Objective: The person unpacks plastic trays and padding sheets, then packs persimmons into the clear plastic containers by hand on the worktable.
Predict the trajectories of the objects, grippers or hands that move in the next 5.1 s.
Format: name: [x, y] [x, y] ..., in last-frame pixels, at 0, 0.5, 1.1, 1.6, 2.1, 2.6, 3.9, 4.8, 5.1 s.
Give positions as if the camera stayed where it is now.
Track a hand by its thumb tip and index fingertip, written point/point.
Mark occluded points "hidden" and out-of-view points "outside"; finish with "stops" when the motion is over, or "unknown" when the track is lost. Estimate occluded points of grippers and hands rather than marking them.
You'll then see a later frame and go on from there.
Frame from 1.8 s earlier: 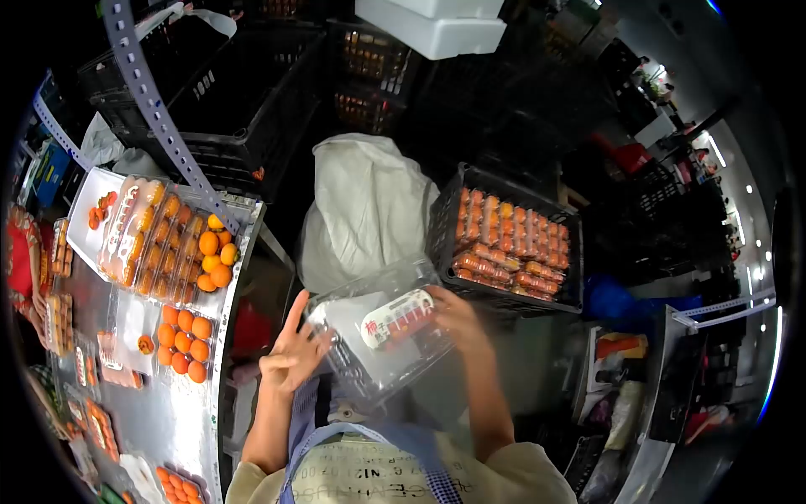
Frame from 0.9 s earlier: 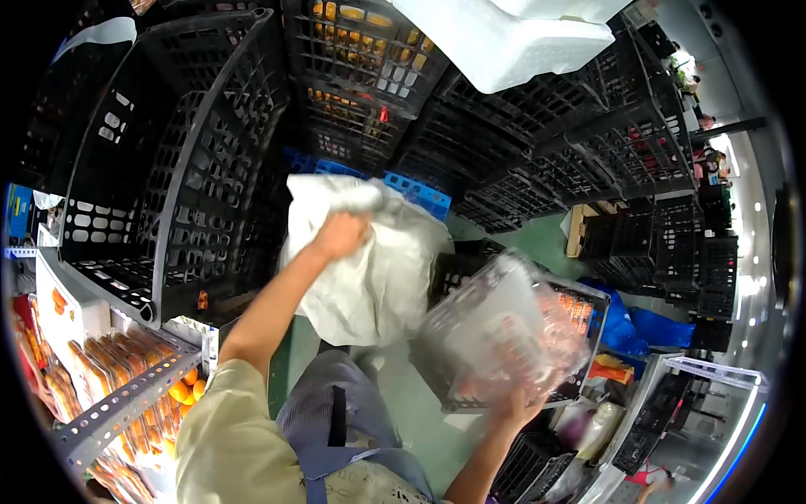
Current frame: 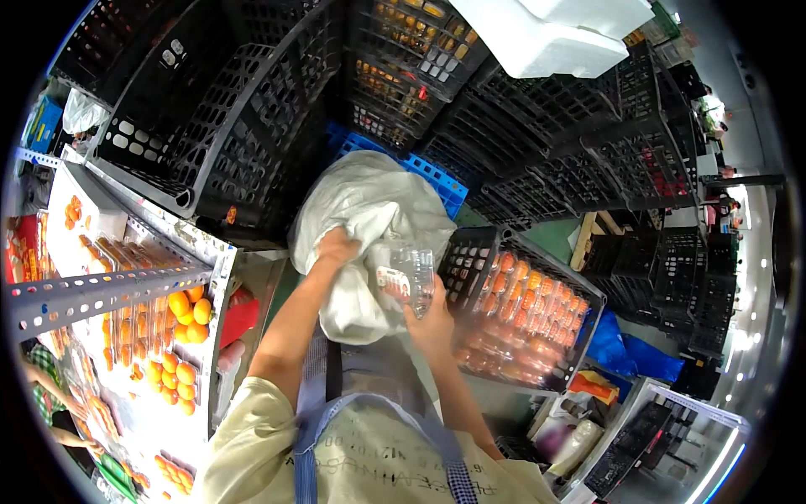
white woven sack: [368, 239] [388, 263] [380, 273] [311, 292] [314, 291] [358, 245] stops
left hand: [355, 238]/[341, 222] [344, 286]/[352, 268] [334, 281]/[351, 261] [393, 303]/[410, 283] [330, 222]/[332, 205] [323, 260]/[310, 241] [200, 459]/[199, 451] [167, 442]/[167, 434] [133, 408]/[139, 400]
right hand: [407, 307]/[435, 276] [386, 278]/[388, 253] [351, 277]/[344, 260] [362, 271]/[356, 253] [366, 260]/[363, 242] [406, 185]/[404, 177] [217, 454]/[213, 454] [195, 451]/[192, 448] [207, 460]/[204, 457]

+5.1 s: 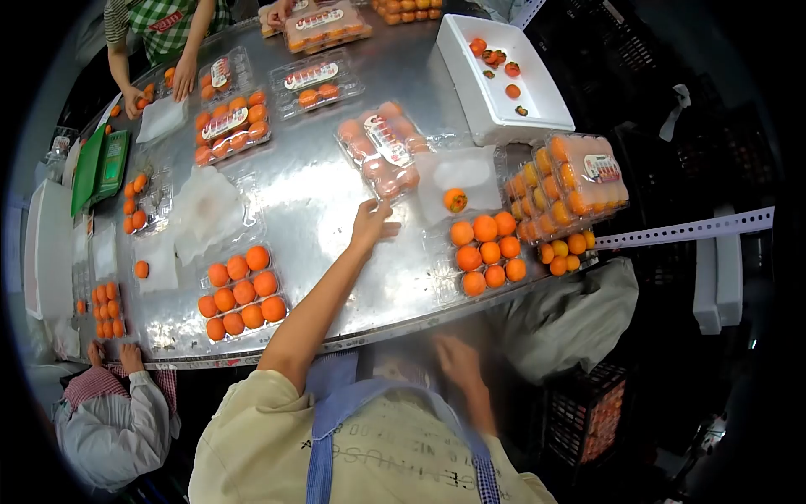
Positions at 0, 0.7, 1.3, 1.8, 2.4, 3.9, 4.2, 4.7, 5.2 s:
closed labelled clamshell of persimmons: [382, 149] [383, 153] [412, 140] [419, 140] stops
clear clamshell of twelve persimmons: hidden hidden hidden hidden [614, 422] [606, 419] [611, 417] [621, 418] [659, 394]
left hand: [386, 202]/[380, 206] [362, 182]/[343, 174] [404, 172]/[376, 147] [397, 171]/[377, 158] [411, 299]/[411, 292] [405, 291]/[391, 283] [408, 293]/[396, 285] [410, 294]/[396, 287] [559, 352]/[549, 326]
right hand: [440, 345]/[437, 338] [431, 319]/[429, 313] [430, 310]/[430, 306] [437, 316]/[436, 310] [580, 397]/[580, 394] [595, 412]/[600, 409] [600, 421]/[609, 414] [614, 424]/[624, 417] [648, 415]/[661, 409]

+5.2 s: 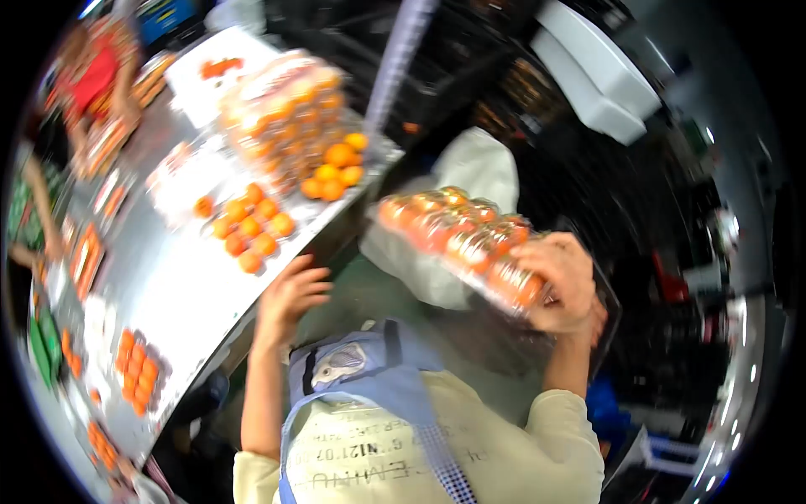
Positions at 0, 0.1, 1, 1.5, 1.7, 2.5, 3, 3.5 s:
clear clamshell of twelve persimmons: [463, 248] [354, 269] [112, 326] [132, 308] [139, 311] [151, 303] [157, 302] [159, 301]
thin white padding sheet: hidden hidden hidden [141, 300] [148, 304] [155, 298] stops
left hand: [280, 280]/[290, 258] [265, 291]/[305, 258] [126, 357]/[125, 345] [134, 344]/[140, 330] [141, 354]/[148, 339] [178, 356]/[175, 355] [179, 354]/[178, 354] [89, 329]/[95, 301]
right hand: [516, 288]/[522, 267] [442, 299]/[432, 288] [135, 303]/[138, 283] [170, 295]/[152, 293] [185, 301]/[162, 302] [167, 358]/[151, 359] [169, 353]/[160, 359] [77, 305]/[68, 291]

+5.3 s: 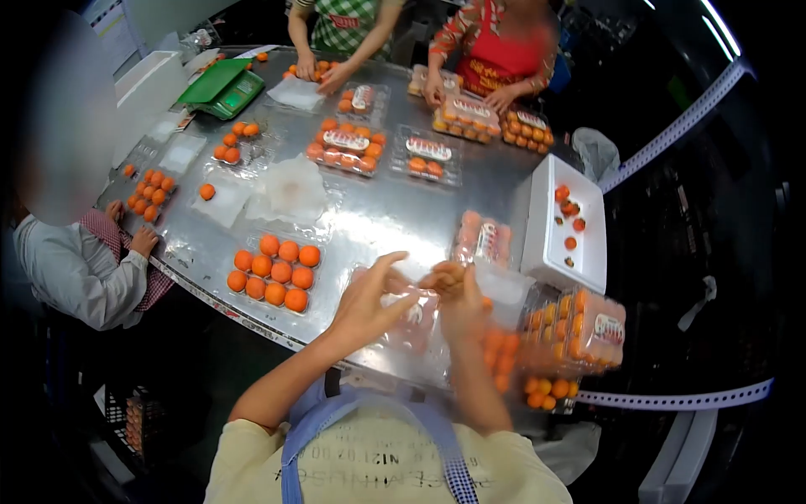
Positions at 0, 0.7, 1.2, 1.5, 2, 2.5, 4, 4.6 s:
clear clamshell of twelve persimmons: [397, 315] [397, 315] [397, 315] [397, 315] [397, 315] [397, 315] [389, 303] [366, 298]
thin white padding sheet: [397, 312] [397, 312] [397, 312] [397, 312] [397, 312] [397, 312] [393, 301] [372, 279]

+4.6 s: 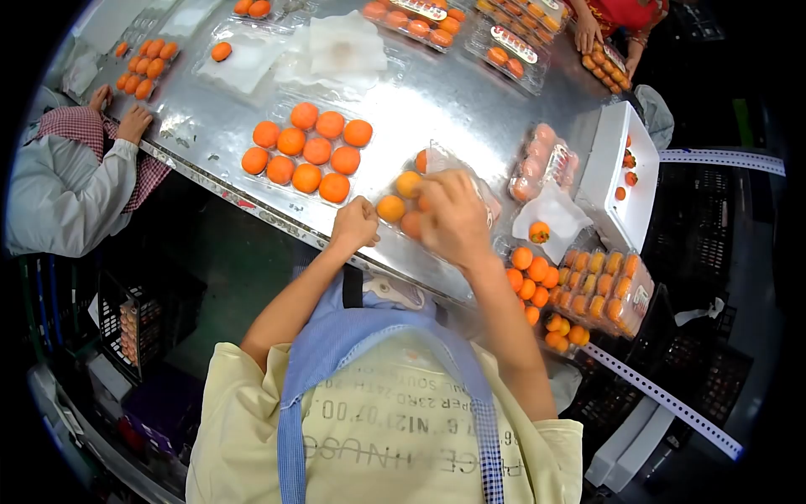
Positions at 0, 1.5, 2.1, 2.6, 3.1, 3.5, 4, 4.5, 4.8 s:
clear clamshell of twelve persimmons: [438, 204] [437, 210] [433, 211] [434, 212] [440, 225] stops
thin white padding sheet: [461, 186] [478, 256] [478, 176] [460, 132] [466, 144] [472, 149] [464, 152] [467, 152] [471, 151]
left hand: [375, 216]/[372, 217] [422, 123]/[417, 131] [425, 118]/[411, 135] [422, 129]/[407, 133] [424, 131]/[409, 132] [431, 141]/[415, 142] [430, 142]/[414, 141] [436, 144]/[419, 142] [439, 141]/[417, 132]
right hand: [432, 208]/[422, 191] [503, 205]/[513, 189] [502, 148]/[508, 142] [471, 101]/[474, 88] [473, 170]/[477, 160] [481, 178]/[497, 162] [482, 165]/[500, 160] [492, 168]/[503, 165] [493, 173]/[507, 169]

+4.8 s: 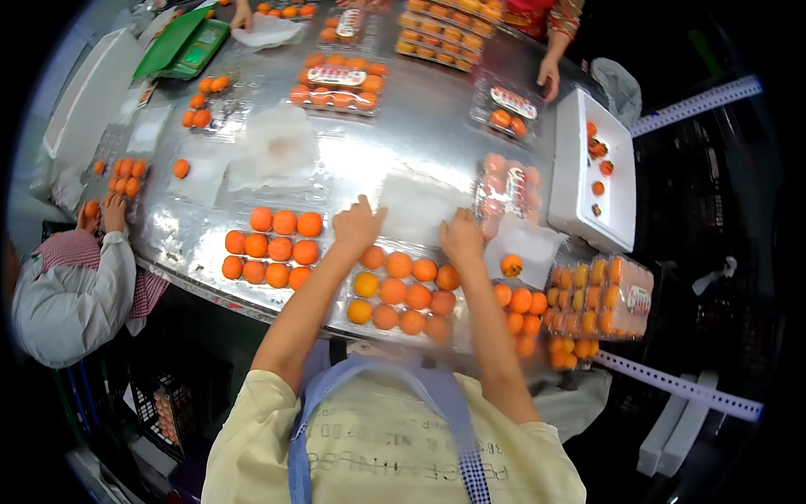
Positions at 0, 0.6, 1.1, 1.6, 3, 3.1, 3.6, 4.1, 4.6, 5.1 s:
left hand: [383, 211]/[362, 207] [420, 228]/[428, 212] [441, 240]/[451, 218] [446, 247]/[461, 223] [340, 281]/[345, 276] [337, 292]/[342, 285] [340, 306]/[346, 298] stops
right hand: [445, 223]/[460, 214] [465, 259]/[463, 250] [479, 242]/[470, 231] [480, 242]/[480, 234] [452, 301]/[456, 291] [456, 300]/[462, 290] [441, 311]/[458, 296] [442, 292]/[452, 278] [422, 310]/[429, 295] [407, 324]/[416, 303]

